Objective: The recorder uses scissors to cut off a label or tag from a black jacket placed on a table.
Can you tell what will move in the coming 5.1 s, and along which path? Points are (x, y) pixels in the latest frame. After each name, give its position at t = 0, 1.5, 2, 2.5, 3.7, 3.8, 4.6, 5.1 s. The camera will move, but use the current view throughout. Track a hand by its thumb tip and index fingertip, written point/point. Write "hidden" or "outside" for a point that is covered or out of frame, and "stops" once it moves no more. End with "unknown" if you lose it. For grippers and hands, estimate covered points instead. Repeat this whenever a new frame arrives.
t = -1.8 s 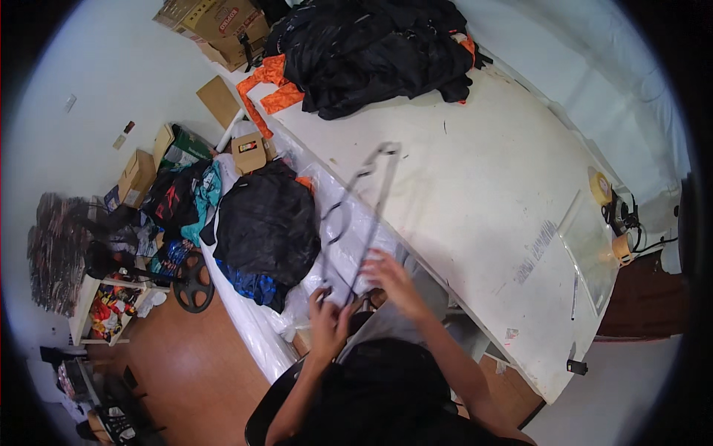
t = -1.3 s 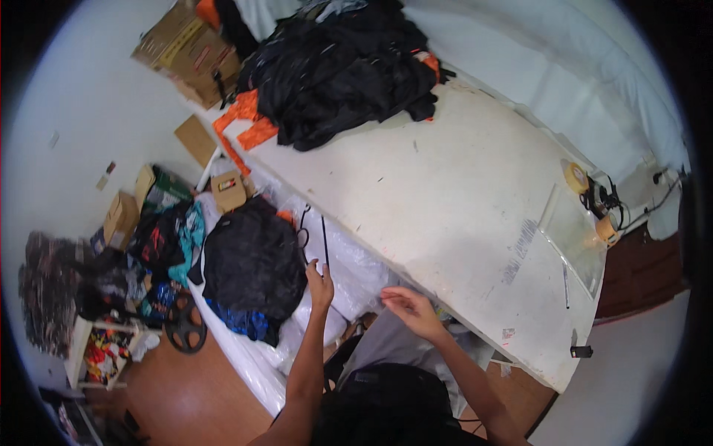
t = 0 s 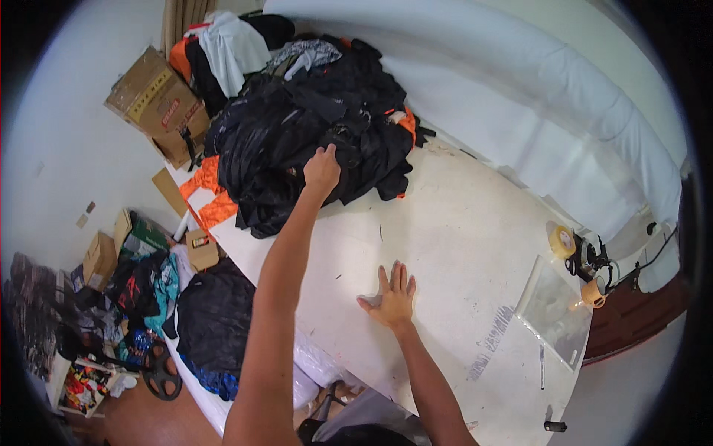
black long-sleeved jacket: (323, 151) (433, 260) (439, 302) (392, 306) (436, 275) (436, 271) (426, 251) (432, 259)
left hand: (329, 155)/(329, 148) (319, 85)/(315, 82) (359, 346)/(348, 318) (344, 330)/(334, 279) (411, 274)/(401, 256) (400, 293)/(391, 278) (415, 262)/(390, 234) (499, 346)/(503, 333)
right hand: (359, 300)/(383, 268) (538, 283)/(553, 268) (460, 374)/(479, 369) (367, 389)/(417, 351) (461, 341)/(469, 318) (453, 358)/(462, 334) (494, 327)/(513, 321) (501, 316)/(516, 311)

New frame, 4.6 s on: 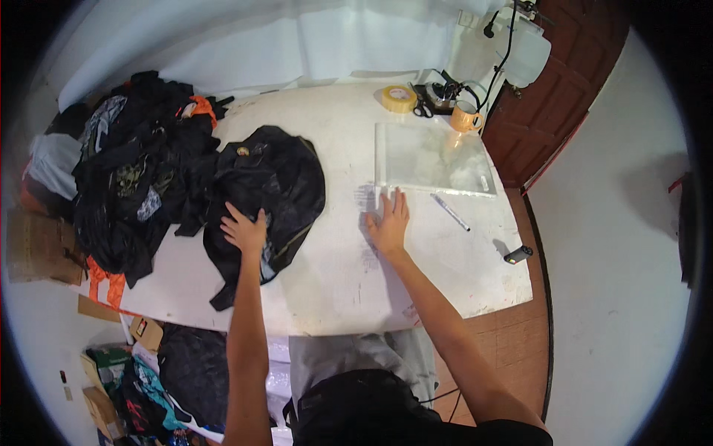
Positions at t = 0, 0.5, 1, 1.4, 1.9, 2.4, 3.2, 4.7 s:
pack of clear plastic bags: (432, 158) (432, 158) (417, 178) (417, 186) (414, 178) (404, 183) (403, 183) (401, 234)
large black-handled scissors: (421, 106) (421, 106) (421, 106) (421, 106) (421, 106) (421, 106) (417, 111) (446, 274)
left hand: (260, 211)/(226, 206) (384, 224)/(380, 210) (385, 240)/(385, 221) (384, 263)/(388, 247) (391, 256)/(393, 238) (377, 219)/(371, 200) (384, 229)/(372, 202) (375, 290)/(365, 266)
right hand: (370, 211)/(386, 193) (375, 197)/(389, 183) (384, 248)/(389, 228) (394, 266)/(394, 234) (381, 272)/(396, 241) (410, 153)/(410, 153) (414, 128)/(423, 128) (438, 305)/(442, 305)

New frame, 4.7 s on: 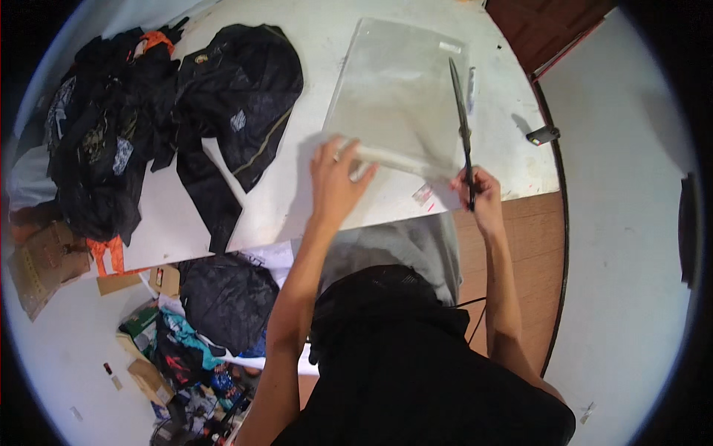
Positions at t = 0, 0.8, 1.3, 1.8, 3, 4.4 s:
pack of clear plastic bags: (399, 98) (399, 108) (396, 111) (401, 111) (361, 124) (365, 135)
large black-handled scissors: (465, 136) (482, 143) (485, 140) (481, 141) (468, 167) (467, 137)
left hand: (375, 169)/(359, 141) (349, 196)/(339, 173) (350, 178)/(339, 168) (377, 179)/(360, 157) (367, 216)/(357, 188) (389, 232)/(384, 196)
right hand: (454, 184)/(458, 184) (466, 185)/(473, 182) (466, 184)/(475, 176) (467, 184)/(475, 177) (463, 211)/(469, 215) (453, 187)/(460, 190)

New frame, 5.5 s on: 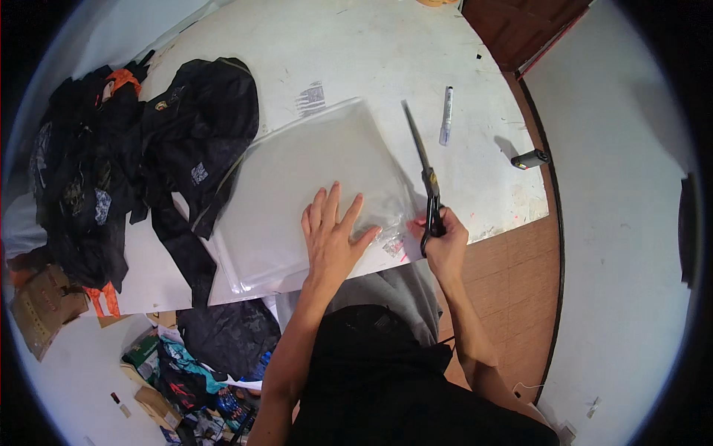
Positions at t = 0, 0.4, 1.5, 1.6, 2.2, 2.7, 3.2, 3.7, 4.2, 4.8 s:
pack of clear plastic bags: (315, 195) (307, 196) (293, 198) (295, 198) (298, 199) (295, 196) (295, 196) (293, 198) (292, 200) (300, 192)
large black-handled scissors: (430, 178) (438, 176) (442, 259) (441, 265) (430, 251) (430, 232) (430, 225) (436, 223) (444, 232) (395, 271)
left hand: (373, 227)/(360, 197) (375, 225)/(372, 201) (368, 199)/(364, 193) (371, 194)/(364, 187) (383, 206)/(371, 198) (385, 205)/(373, 198) (384, 205)/(374, 199) (382, 210)/(373, 200) (382, 203)/(370, 197) (355, 197)/(359, 193)
right hand: (416, 219)/(427, 219) (410, 224)/(425, 225) (439, 300)/(459, 301) (440, 304)/(457, 304) (445, 289)/(458, 276) (447, 271)/(459, 254) (452, 259)/(462, 248) (471, 259)/(467, 243) (478, 266)/(474, 251) (443, 275)/(437, 259)

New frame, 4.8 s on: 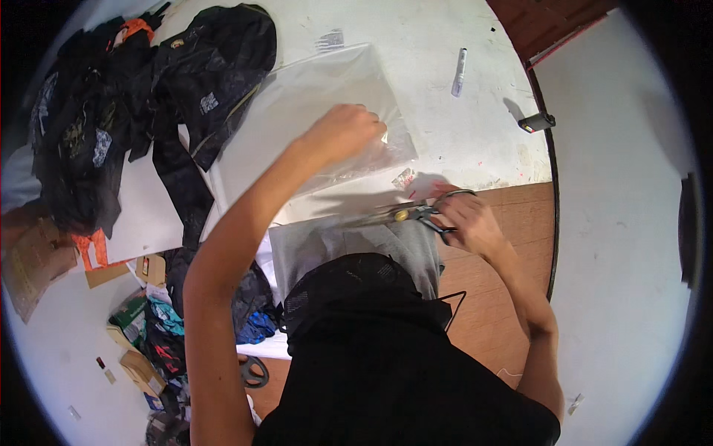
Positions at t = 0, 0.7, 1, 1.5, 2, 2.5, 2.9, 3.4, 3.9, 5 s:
pack of clear plastic bags: (312, 128) (303, 132) (306, 133) (308, 135) (303, 168) stops
large black-handled scissors: (401, 214) (342, 202) (390, 191) (476, 187) (475, 157) (461, 130) (451, 124) (444, 122) (446, 133) (464, 124)
left hand: (367, 137)/(370, 134) (411, 135)/(411, 127) (406, 121)/(409, 119) (383, 86)/(360, 89) (377, 169)/(375, 145) (378, 180)/(376, 150) (376, 181)/(374, 152) (374, 182)/(373, 155) (376, 182)/(374, 154) (376, 179)/(379, 161)
right hand: (448, 223)/(444, 204) (398, 226)/(384, 197) (416, 234)/(426, 216) (479, 227)/(495, 223) (488, 198)/(503, 188) (508, 153)/(506, 132) (490, 148)/(493, 122) (495, 133)/(487, 116) (494, 148)/(486, 130) (502, 148)/(496, 135)

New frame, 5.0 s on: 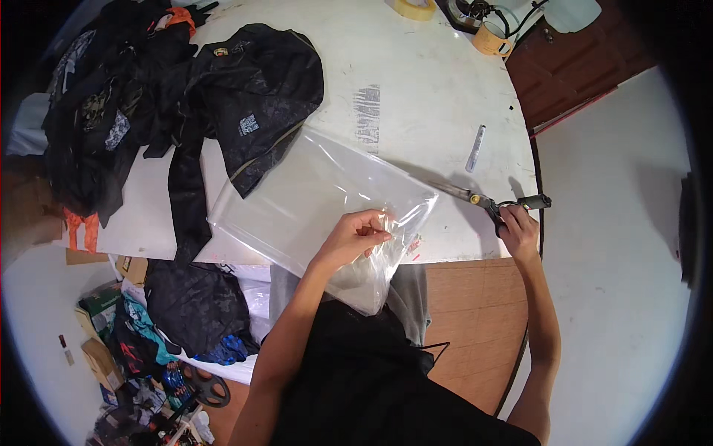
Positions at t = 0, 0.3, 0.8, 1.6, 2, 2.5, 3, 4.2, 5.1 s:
pack of clear plastic bags: (325, 214) (326, 215) (333, 212) (330, 214) (329, 216) (329, 215) (338, 205) (357, 207) (358, 191)
large black-handled scissors: (475, 198) (473, 175) (419, 124) (420, 122) (420, 122) (420, 122) (420, 117) (494, 264) (482, 193)
left hand: (389, 237)/(394, 220) (397, 246)/(414, 207) (424, 276)/(441, 252) (401, 304)/(408, 290) (395, 332)/(411, 311) (409, 341)/(411, 338) (433, 313)/(437, 311) (432, 201)/(439, 186) (427, 79)/(414, 83)
right hand: (502, 222)/(499, 211) (485, 204)/(495, 198) (434, 156)/(437, 145) (438, 210)/(436, 197) (460, 199)/(456, 193) (462, 189)/(460, 185) (436, 142)/(432, 133) (462, 292)/(470, 295) (447, 217)/(457, 225)

